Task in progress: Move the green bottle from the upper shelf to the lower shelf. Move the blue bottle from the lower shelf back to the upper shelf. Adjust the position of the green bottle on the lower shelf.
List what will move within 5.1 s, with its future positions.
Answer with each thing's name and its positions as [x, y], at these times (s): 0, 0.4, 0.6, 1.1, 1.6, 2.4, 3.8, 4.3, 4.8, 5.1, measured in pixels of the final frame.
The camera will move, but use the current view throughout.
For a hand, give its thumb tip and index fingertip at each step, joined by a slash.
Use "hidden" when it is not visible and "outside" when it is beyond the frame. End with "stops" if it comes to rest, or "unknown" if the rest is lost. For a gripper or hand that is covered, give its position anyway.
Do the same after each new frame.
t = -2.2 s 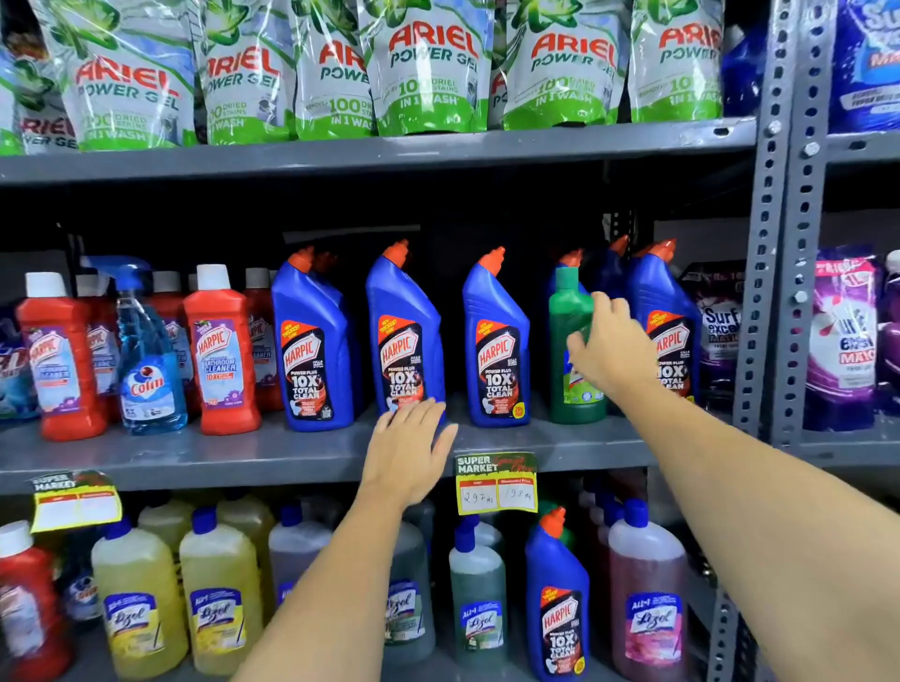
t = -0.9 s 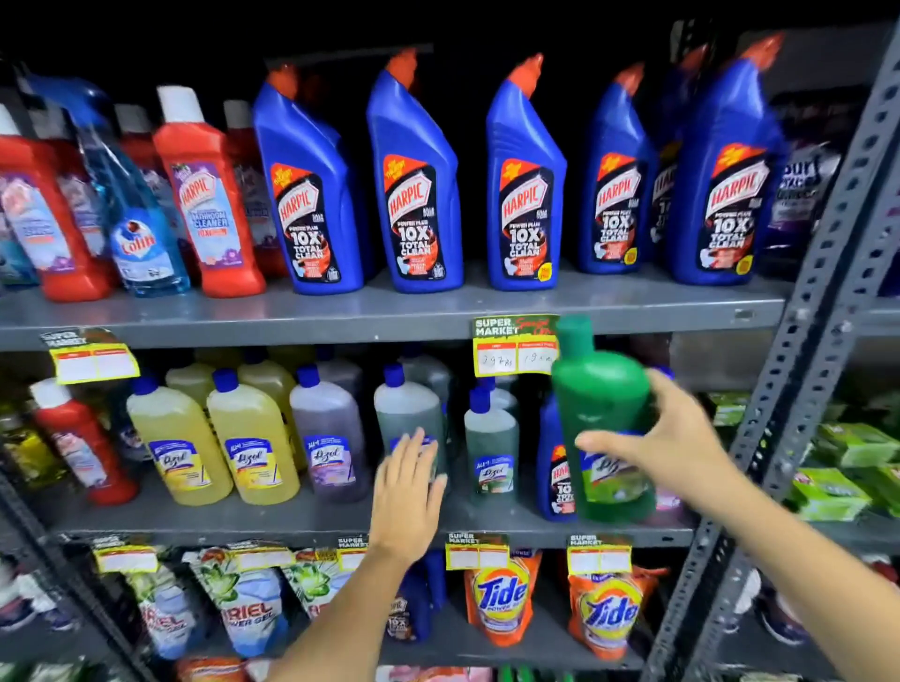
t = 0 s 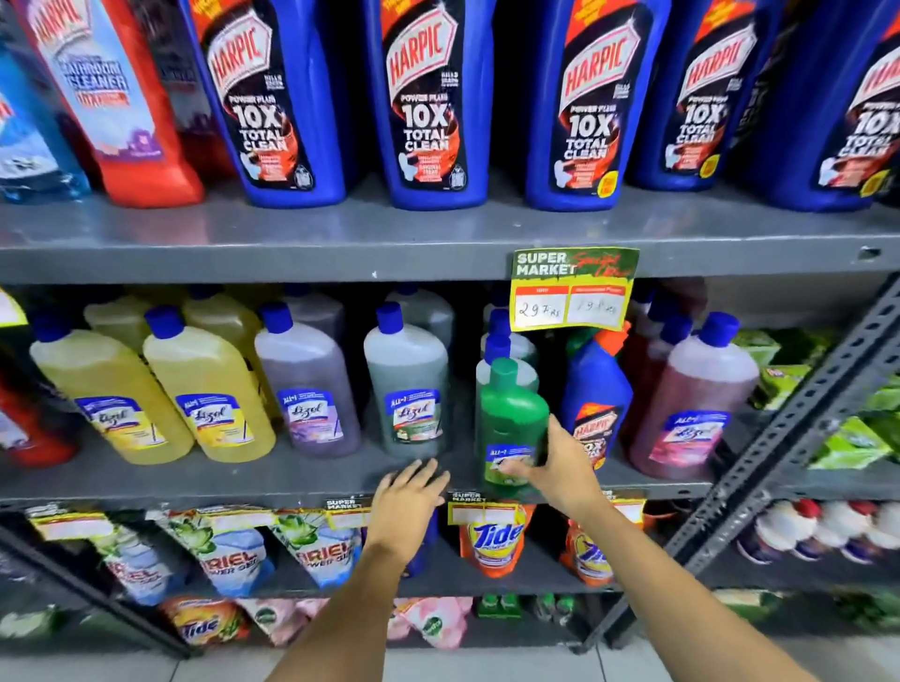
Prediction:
blue Harpic bottle with orange cap: [593, 405] [593, 405] [593, 405] [597, 409] [788, 378] [762, 53] [740, 50] [741, 44] [727, 91] [727, 91]
left hand: [432, 538]/[440, 500] [434, 531]/[439, 495] [434, 528]/[440, 492] [435, 522]/[441, 488] [525, 236]/[519, 210] [525, 228]/[511, 221] [523, 228]/[510, 225] [522, 229]/[507, 223] [475, 360]/[473, 307] [423, 510]/[434, 483]
right hand: [500, 470]/[519, 424] [565, 454]/[601, 445] [584, 427]/[632, 393] [565, 420]/[625, 373] [704, 412]/[851, 325] [717, 22]/outside [642, 184]/[785, 100] [641, 189]/[775, 106] [695, 327]/[733, 301] [521, 464]/[554, 425]

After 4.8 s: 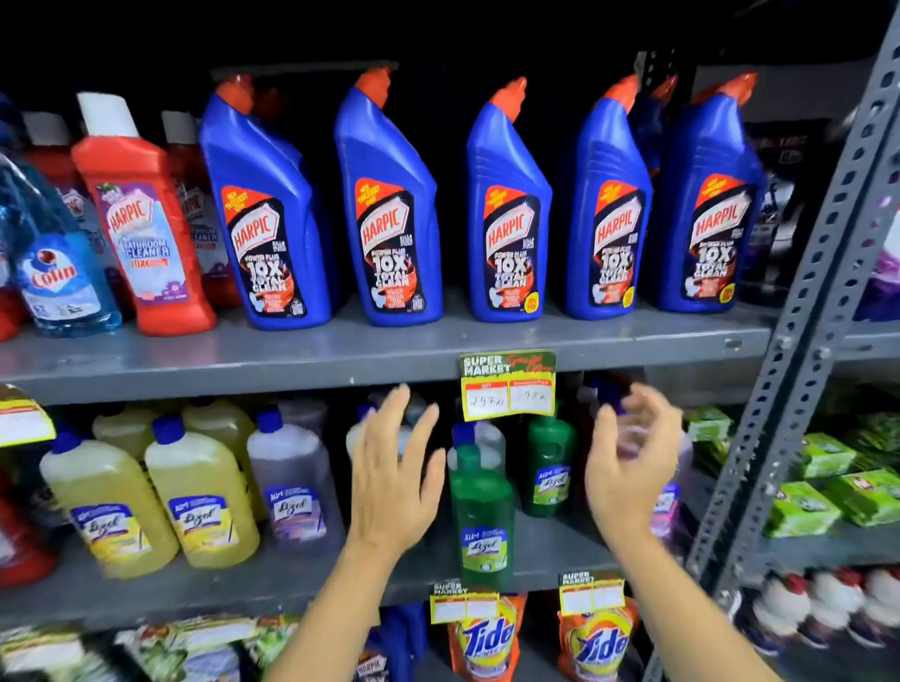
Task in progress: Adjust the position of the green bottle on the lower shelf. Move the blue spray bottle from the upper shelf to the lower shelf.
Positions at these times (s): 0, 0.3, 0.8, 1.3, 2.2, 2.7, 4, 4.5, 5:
green Lizol bottle: [482, 520] [482, 520] [480, 507] [528, 492] [555, 483] [554, 481] hidden hidden hidden
blue Colin spray bottle: [46, 239] [46, 239] [46, 239] [46, 239] [46, 239] [46, 239] [46, 239] [46, 239] [33, 220]
left hand: [435, 446]/[431, 402] [403, 605]/[414, 578] [416, 649]/[418, 584] [422, 630]/[419, 583] [427, 616]/[417, 584] [431, 616]/[417, 584] outside outside outside
right hand: [607, 408]/[629, 386] [490, 545]/[519, 506] [445, 549]/[501, 505] [496, 539]/[547, 498] [521, 536]/[566, 505] [524, 537]/[565, 504] outside/[6, 274] outside/[23, 197] outside/[75, 201]

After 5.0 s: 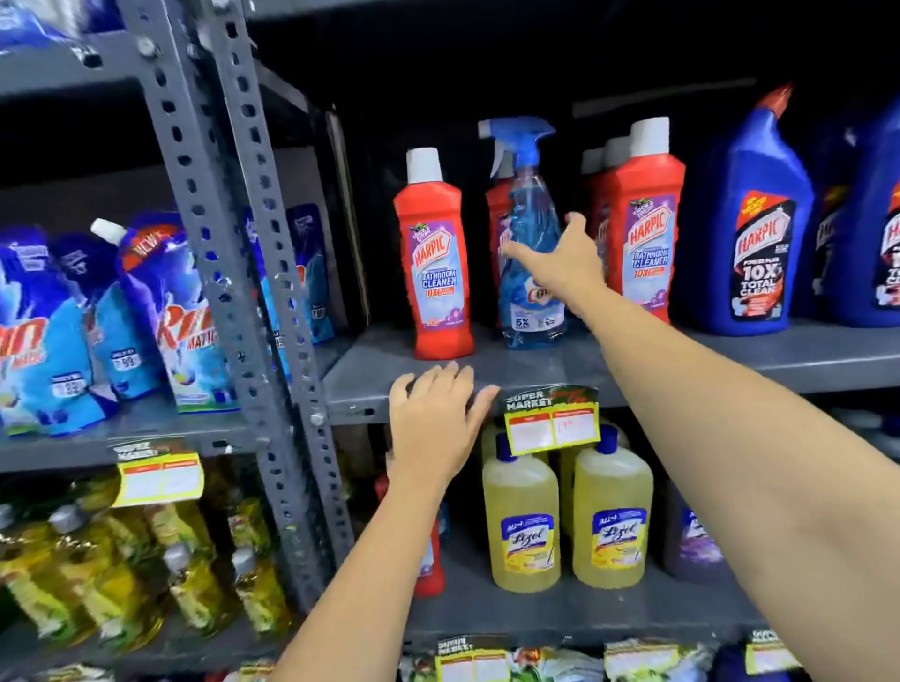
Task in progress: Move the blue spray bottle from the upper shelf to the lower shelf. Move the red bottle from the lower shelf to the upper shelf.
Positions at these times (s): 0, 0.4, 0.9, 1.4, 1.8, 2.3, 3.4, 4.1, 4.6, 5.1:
blue Colin spray bottle: [530, 242] [532, 239] [512, 235] [533, 540] [545, 537] [537, 538] stops
red Harpic bottle with white cap: [426, 555] [426, 555] [426, 555] [426, 555] [426, 555] [426, 555] [423, 521] [538, 230] [531, 257] [524, 253]
left hand: [486, 382]/[462, 374] [485, 380]/[462, 378] [450, 427]/[446, 398] [449, 620]/[457, 597] [435, 654]/[452, 620] [440, 645]/[453, 617] [440, 630]/[452, 604] [474, 380]/[457, 373] stops
right hand: [500, 243]/[559, 223] [502, 260]/[549, 245] [476, 260]/[508, 238] [510, 581]/[536, 527] [518, 561]/[556, 533] [558, 576]/[583, 556] [405, 546]/[420, 507] [516, 219]/[531, 204] [512, 268]/[527, 248] [516, 339]/[531, 303]

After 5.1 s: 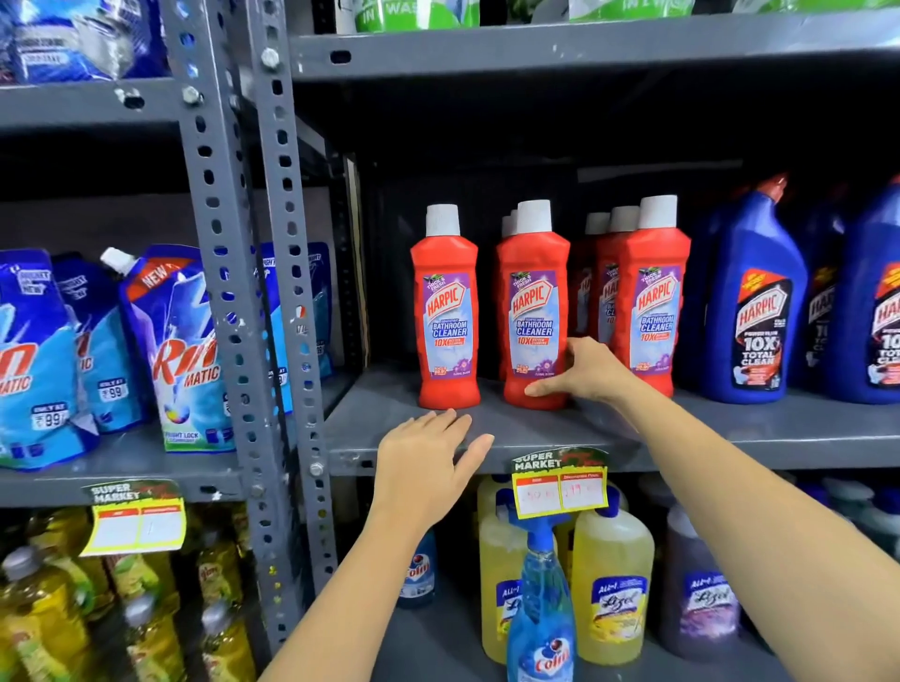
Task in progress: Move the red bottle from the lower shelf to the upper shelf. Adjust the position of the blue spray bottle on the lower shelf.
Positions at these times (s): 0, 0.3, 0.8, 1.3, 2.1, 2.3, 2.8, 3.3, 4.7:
blue Colin spray bottle: [541, 613] [541, 613] [541, 613] [541, 613] [541, 613] [541, 613] [524, 603] [443, 582] [406, 575]
red Harpic bottle with white cap: [534, 309] [533, 309] [533, 307] [532, 307] [528, 340] stops
left hand: [483, 433]/[462, 423] [482, 433]/[461, 424] [482, 433]/[463, 423] [483, 434]/[462, 425] [458, 599]/[456, 564] outside/[426, 653] outside stops
right hand: [524, 394]/[537, 358] [524, 404]/[538, 366] [543, 401]/[535, 366] [539, 402]/[536, 373] [628, 533]/[630, 523] [580, 657]/[579, 593] [536, 668]/[548, 616] [443, 636]/[470, 602] [406, 608]/[428, 569]

